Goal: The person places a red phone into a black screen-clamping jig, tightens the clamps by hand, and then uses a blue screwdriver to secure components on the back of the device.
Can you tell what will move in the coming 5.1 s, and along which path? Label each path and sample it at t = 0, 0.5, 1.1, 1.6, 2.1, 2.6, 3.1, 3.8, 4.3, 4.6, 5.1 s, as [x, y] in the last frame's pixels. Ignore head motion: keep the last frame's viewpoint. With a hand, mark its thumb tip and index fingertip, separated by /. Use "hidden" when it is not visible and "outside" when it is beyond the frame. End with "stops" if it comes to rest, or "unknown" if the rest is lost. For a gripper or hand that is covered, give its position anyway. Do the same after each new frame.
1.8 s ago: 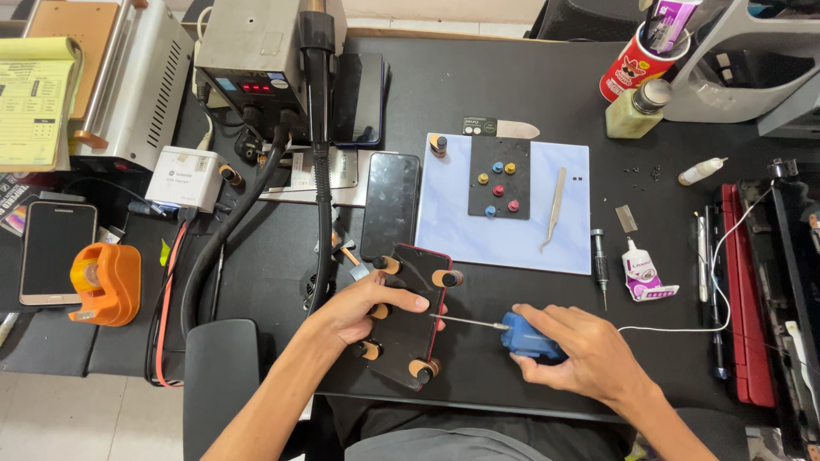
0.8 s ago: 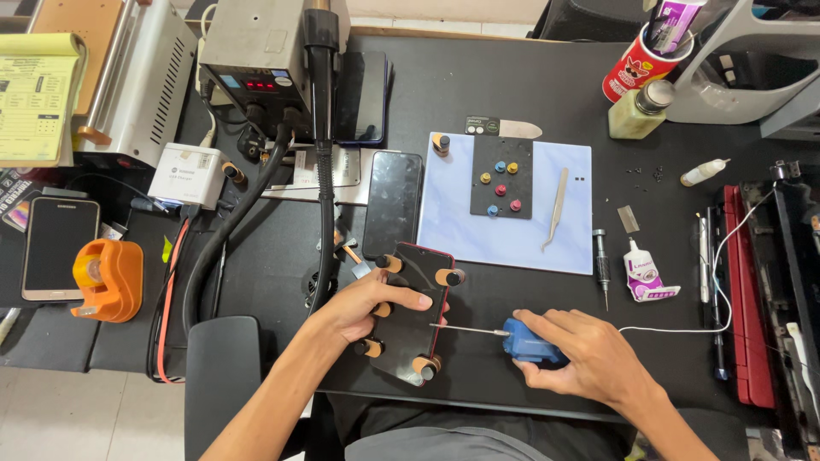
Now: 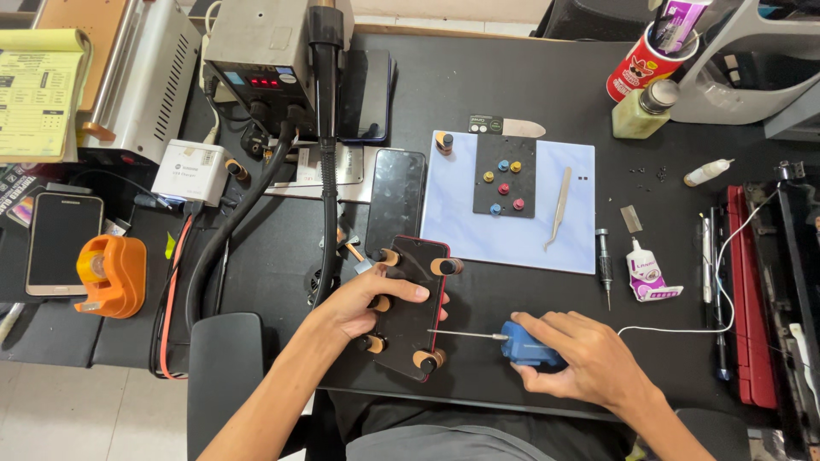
red phone with clamps: [411, 309] [411, 309] [411, 309] [409, 308] [409, 307] [412, 309] [418, 316] [414, 314] [422, 307] [421, 278] [426, 295]
blue electric screwdriver: [538, 347] [539, 346] [540, 347] [537, 351] [537, 355] [538, 350] [548, 331] [546, 337] [549, 345] [539, 364] [506, 375]
left hand: [422, 296]/[436, 276] [421, 296]/[436, 275] [420, 294]/[435, 271] [419, 295]/[433, 273] [420, 295]/[434, 274] [421, 297]/[436, 278] [426, 304]/[443, 285] [425, 302]/[439, 283] [437, 307]/[446, 284] [439, 293]/[439, 281] [433, 293]/[434, 277]
right hand: [526, 365]/[518, 316] [527, 363]/[521, 315] [527, 363]/[521, 315] [525, 371]/[516, 323] [524, 374]/[513, 327] [524, 366]/[518, 317] [527, 344]/[535, 295] [529, 353]/[531, 303] [531, 359]/[529, 311] [525, 382]/[527, 335] [489, 391]/[492, 349]

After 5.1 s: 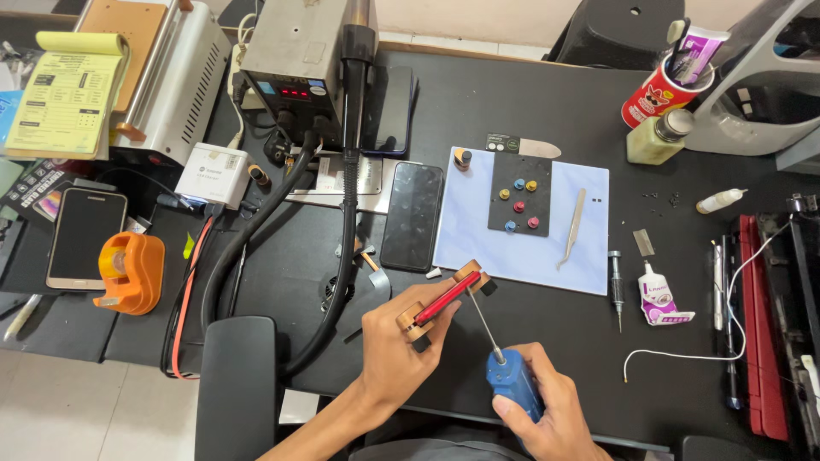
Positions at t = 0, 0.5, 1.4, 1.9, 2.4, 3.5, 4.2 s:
red phone with clamps: [445, 302] [446, 304] [451, 305] [452, 305] [451, 305] [462, 310] [459, 307]
blue electric screwdriver: [516, 387] [509, 396] [504, 402] [507, 399] [506, 401] [540, 385] [537, 387]
left hand: [451, 301]/[453, 285] [453, 306]/[455, 285] [454, 307]/[457, 285] [454, 308]/[457, 286] [456, 305]/[456, 286] [465, 317]/[464, 303] [461, 313]/[458, 300]
right hand: [500, 402]/[503, 360] [488, 418]/[494, 367] [484, 423]/[489, 369] [486, 421]/[493, 367] [483, 420]/[490, 366] [516, 398]/[534, 343] [514, 399]/[533, 345]

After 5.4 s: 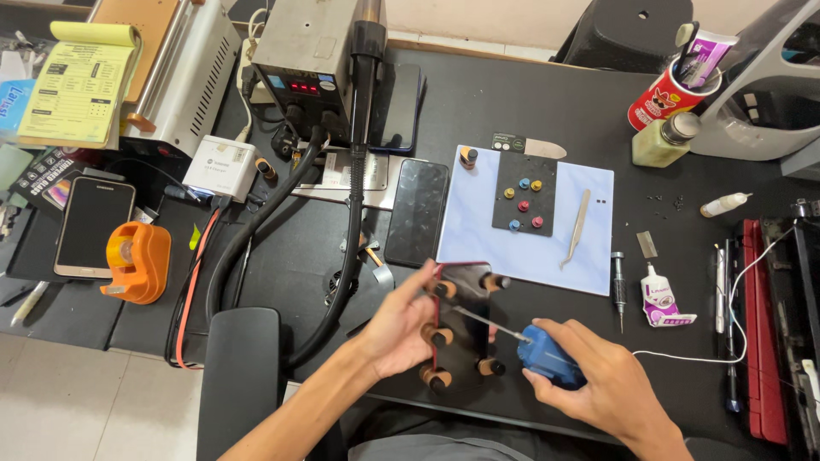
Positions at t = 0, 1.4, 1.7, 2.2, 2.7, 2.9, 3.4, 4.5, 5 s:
red phone with clamps: [461, 323] [462, 333] [460, 332] [452, 314] [449, 314] [450, 315] [450, 312] stops
blue electric screwdriver: [553, 359] [549, 358] [550, 354] [545, 376] [532, 376] stops
left hand: [426, 259]/[487, 298] [438, 269]/[490, 307] [436, 268]/[486, 304] [415, 250]/[470, 288] [417, 251]/[470, 281] [417, 250]/[473, 284] [412, 249]/[468, 287] [414, 248]/[470, 288] [404, 245]/[456, 285]
right hand: [528, 375]/[537, 319] [531, 376]/[534, 319] [534, 370]/[538, 314] [530, 393]/[528, 342] [517, 399]/[513, 343] [518, 400]/[512, 348] [520, 393]/[517, 336] [521, 396]/[517, 339] [519, 395]/[515, 342]

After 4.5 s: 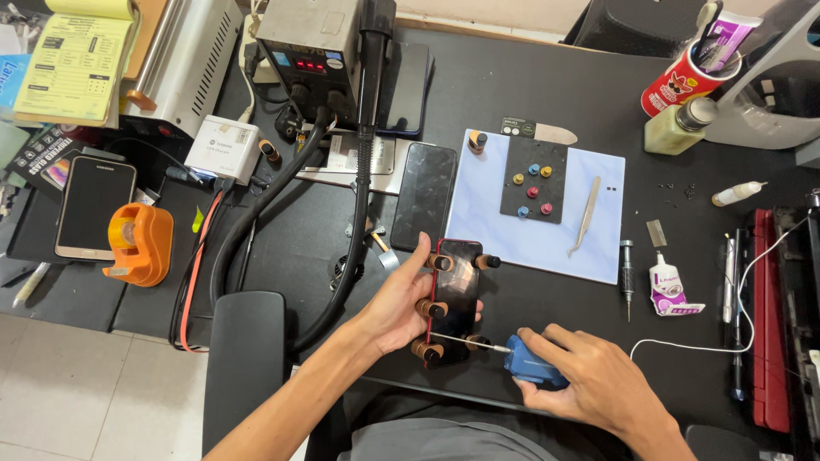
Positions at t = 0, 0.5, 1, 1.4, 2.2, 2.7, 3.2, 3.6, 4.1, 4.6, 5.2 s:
red phone with clamps: [454, 301] [452, 297] [412, 251] [413, 256] [416, 259] [417, 260] [427, 273] [442, 301] [445, 292] stops
blue electric screwdriver: [539, 364] [539, 365] [535, 371] [523, 368] [502, 381] [498, 382] [557, 353] [581, 326] [609, 349] stops
small copper clamp with black knob: [478, 141] [478, 141] [478, 141] [478, 141] [478, 141] [478, 141] [478, 141] [478, 141] [478, 141] [471, 144] [478, 284]
left hand: [419, 236]/[476, 277] [409, 233]/[461, 274] [341, 220]/[419, 207] [347, 218]/[422, 208] [355, 222]/[427, 211] [359, 224]/[428, 213] [360, 211]/[445, 219] [440, 283]/[468, 254] [445, 275]/[465, 247] [441, 278]/[459, 246] [449, 287]/[462, 256]
right hand: [526, 386]/[522, 329] [524, 385]/[520, 333] [512, 381]/[526, 342] [503, 373]/[518, 339] [483, 394]/[494, 347] [480, 398]/[491, 349] [531, 359]/[555, 314] [552, 340]/[564, 296] [528, 284]/[546, 253] [471, 156]/[479, 146] [498, 299]/[485, 278]

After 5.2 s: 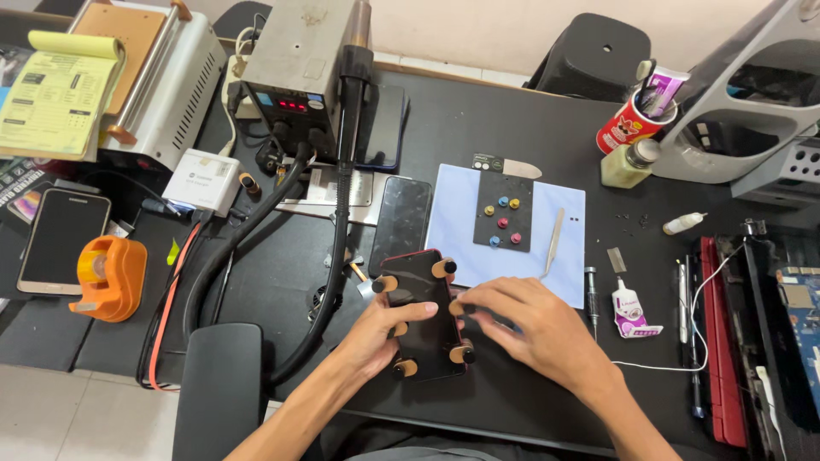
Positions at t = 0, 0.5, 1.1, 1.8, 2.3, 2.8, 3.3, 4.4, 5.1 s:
red phone with clamps: [423, 315] [420, 307] [429, 338] [430, 345] [429, 347] [429, 351] [426, 345] [419, 315] [419, 278]
small copper clamp with black knob: [460, 307] [457, 305] [461, 332] hidden hidden hidden hidden [462, 310] [444, 269]
left hand: [433, 311]/[444, 281] [440, 313]/[441, 294] [440, 330]/[449, 295] [443, 332]/[450, 308] [438, 333]/[449, 305] [442, 340]/[451, 310] [443, 333]/[446, 304] [440, 324]/[443, 304] [413, 304]/[434, 273]
right hand: [479, 321]/[466, 301] [466, 323]/[476, 301] [478, 303]/[470, 344] [469, 341]/[476, 335] [468, 342]/[475, 338] [473, 336]/[472, 343] [461, 337]/[474, 332] [456, 335]/[482, 342] [430, 344]/[439, 244]

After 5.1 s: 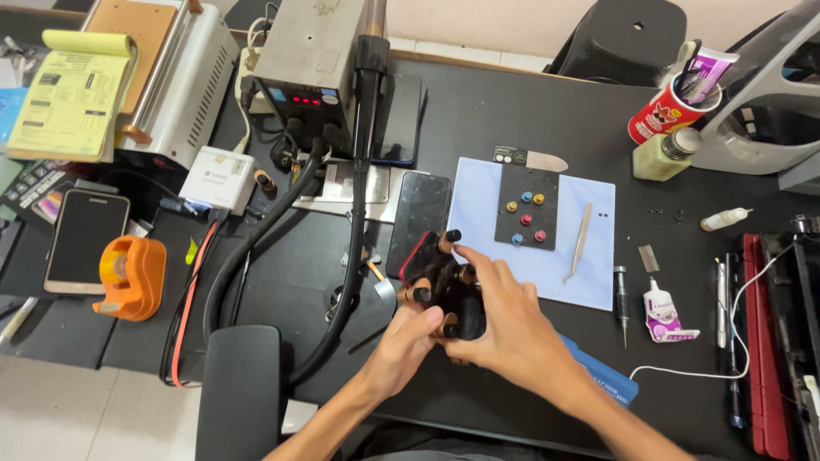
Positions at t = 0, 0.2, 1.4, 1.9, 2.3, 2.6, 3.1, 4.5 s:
red phone with clamps: [441, 284] [451, 220] [467, 123] stops
small copper clamp with black knob: [466, 274] [470, 239] [485, 113] stops
black plate with colored knobs: [527, 207] [527, 207] [527, 207] [527, 207] [531, 205] [526, 200] [555, 169] [569, 125]
left hand: [435, 311]/[456, 276] [426, 292]/[434, 250] [454, 304]/[440, 325] [458, 310]/[445, 332] [459, 313]/[444, 335] [461, 319]/[445, 340] [458, 317]/[438, 337] [470, 320]/[463, 315]
right hand: [452, 351]/[461, 247] [452, 265]/[475, 197] [447, 117]/[490, 107] [510, 220]/[560, 187] [494, 224]/[555, 176] [495, 230]/[563, 173] [549, 175]/[578, 147] [566, 286]/[575, 256]

